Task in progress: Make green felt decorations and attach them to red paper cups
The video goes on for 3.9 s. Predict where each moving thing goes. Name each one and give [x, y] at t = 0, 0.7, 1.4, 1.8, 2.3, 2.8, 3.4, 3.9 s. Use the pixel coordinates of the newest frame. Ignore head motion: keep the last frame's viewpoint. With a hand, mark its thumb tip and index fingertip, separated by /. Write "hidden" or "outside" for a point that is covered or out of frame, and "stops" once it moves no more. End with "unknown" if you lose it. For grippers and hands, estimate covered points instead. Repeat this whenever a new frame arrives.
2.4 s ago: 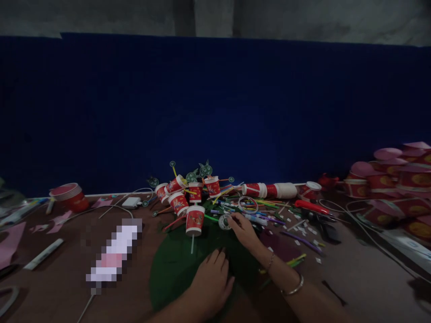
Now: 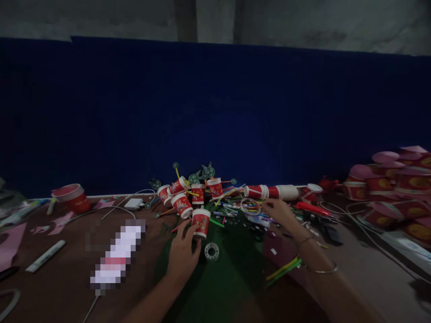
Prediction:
red paper cup with straw and pipe-cleaner arms: [201, 223] [207, 226] [186, 213] [204, 224] [200, 216] [163, 216] [165, 220] [165, 220]
white marker with purple end: hidden hidden hidden hidden [240, 192] [227, 204] [233, 203] [228, 218]
left hand: [196, 239]/[199, 227] [197, 241]/[198, 220] [181, 235]/[175, 213] [198, 240]/[193, 216] [201, 227]/[186, 208] [175, 223]/[150, 215] [215, 267]/[213, 239] [212, 263]/[215, 237]

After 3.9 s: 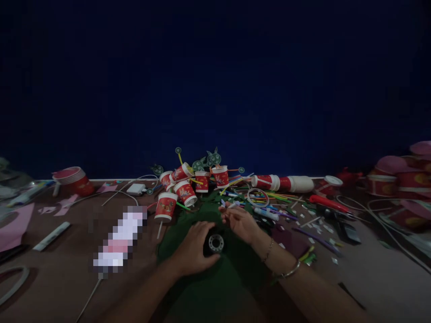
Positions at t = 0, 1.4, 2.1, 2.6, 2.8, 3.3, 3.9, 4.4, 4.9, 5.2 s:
white marker with purple end: [232, 209] [233, 230] [233, 229] [233, 227] [233, 227] [232, 228] [235, 214] [206, 223] [197, 230] [198, 226]
left hand: [214, 254]/[218, 228] [220, 274]/[225, 249] [218, 270]/[223, 246] [218, 268]/[224, 244] [218, 267]/[224, 244] [218, 267]/[224, 245] [222, 267]/[226, 246] [224, 270]/[229, 247] [225, 269]/[230, 250] [223, 269]/[228, 247]
right hand: [229, 210]/[229, 205] [216, 223]/[223, 222] [215, 223]/[223, 221] [215, 222]/[223, 221] [215, 222]/[223, 220] [215, 225]/[222, 222] [225, 208]/[221, 216] [197, 232]/[206, 235] [194, 240]/[204, 241] [194, 235]/[202, 237]

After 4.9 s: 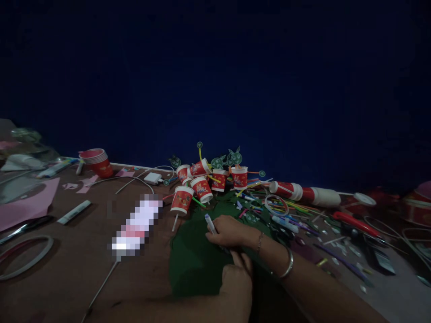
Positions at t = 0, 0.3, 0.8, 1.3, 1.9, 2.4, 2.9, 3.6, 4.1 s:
white marker with purple end: [211, 226] [212, 222] [224, 220] [237, 218] [251, 229] [257, 244] [243, 242] [243, 244] [247, 245]
left hand: [237, 271]/[242, 252] [234, 271]/[240, 249] [232, 268]/[239, 247] [231, 267]/[237, 246] [230, 265]/[236, 242] [228, 262]/[236, 239] [227, 260]/[233, 238] [228, 242]/[228, 244] [228, 223]/[225, 224]

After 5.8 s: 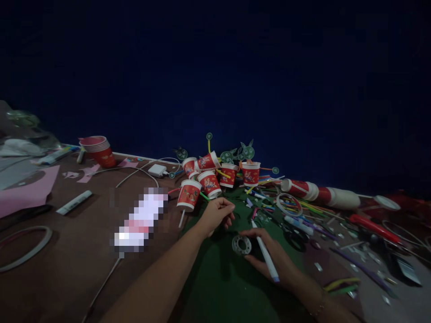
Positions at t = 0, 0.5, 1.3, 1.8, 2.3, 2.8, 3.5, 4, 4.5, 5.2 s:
white marker with purple end: [267, 257] [266, 255] [262, 248] [284, 271] [252, 280] [248, 279] [248, 288] [270, 261] [271, 241] [262, 224]
left hand: [236, 206]/[232, 208] [239, 212]/[234, 213] [243, 247]/[243, 244] [245, 246]/[247, 239] [247, 251]/[246, 242] [250, 254]/[244, 244] [252, 257]/[240, 247] [248, 252]/[239, 247] [245, 248]/[237, 245] [243, 245]/[235, 243]
right hand: [251, 256]/[244, 235] [251, 256]/[245, 235] [250, 256]/[246, 233] [262, 254]/[253, 247] [245, 269]/[241, 269] [242, 269]/[239, 269] [243, 275]/[240, 277] [257, 260]/[259, 263] [259, 245]/[261, 245] [255, 230]/[256, 230]

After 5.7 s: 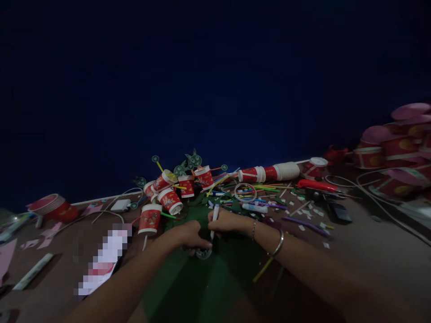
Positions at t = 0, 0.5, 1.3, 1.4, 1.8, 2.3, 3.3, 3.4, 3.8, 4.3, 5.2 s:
small tape roll: [203, 251] [203, 251] [196, 243] [195, 247] [171, 245] [162, 246] stops
white marker with purple end: [215, 220] [209, 214] [225, 237] [225, 237] [225, 238] [227, 237] [241, 231] [242, 231] [246, 221] [230, 214] [221, 239]
small purple marker cap: hidden hidden hidden hidden hidden [207, 209] [217, 226] [218, 229] [199, 214] [193, 213] [193, 211]
left hand: [209, 249]/[201, 250] [207, 247]/[200, 251] [206, 246]/[197, 238] [207, 251]/[195, 237] [177, 248]/[172, 234] [203, 216]/[208, 208] [210, 230]/[218, 227] [212, 232]/[219, 228] [201, 216]/[202, 216] [195, 213]/[196, 213] [195, 212]/[196, 212]
right hand: [212, 228]/[213, 229] [205, 224]/[208, 224] [231, 242]/[222, 235] [231, 242]/[222, 235] [232, 243]/[221, 235] [234, 242]/[221, 232] [236, 222]/[234, 229] [234, 222]/[233, 230] [233, 213]/[233, 223] [216, 211]/[215, 218] [207, 240]/[211, 242]

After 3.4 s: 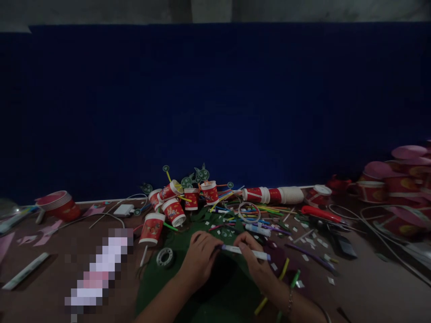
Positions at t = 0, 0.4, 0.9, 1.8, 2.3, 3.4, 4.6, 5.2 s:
white marker with purple end: [246, 252] [252, 243] [236, 233] [224, 259] stops
small purple marker cap: [222, 247] [203, 229] [197, 226] stops
left hand: [216, 249]/[223, 247] [206, 231]/[205, 231] [200, 227]/[200, 227] stops
right hand: [240, 242]/[237, 250] [239, 232]/[238, 243] [222, 228]/[220, 235] [209, 258]/[214, 261] [209, 261]/[215, 265] [208, 264]/[214, 267] [210, 260]/[216, 263] [212, 260]/[217, 263]

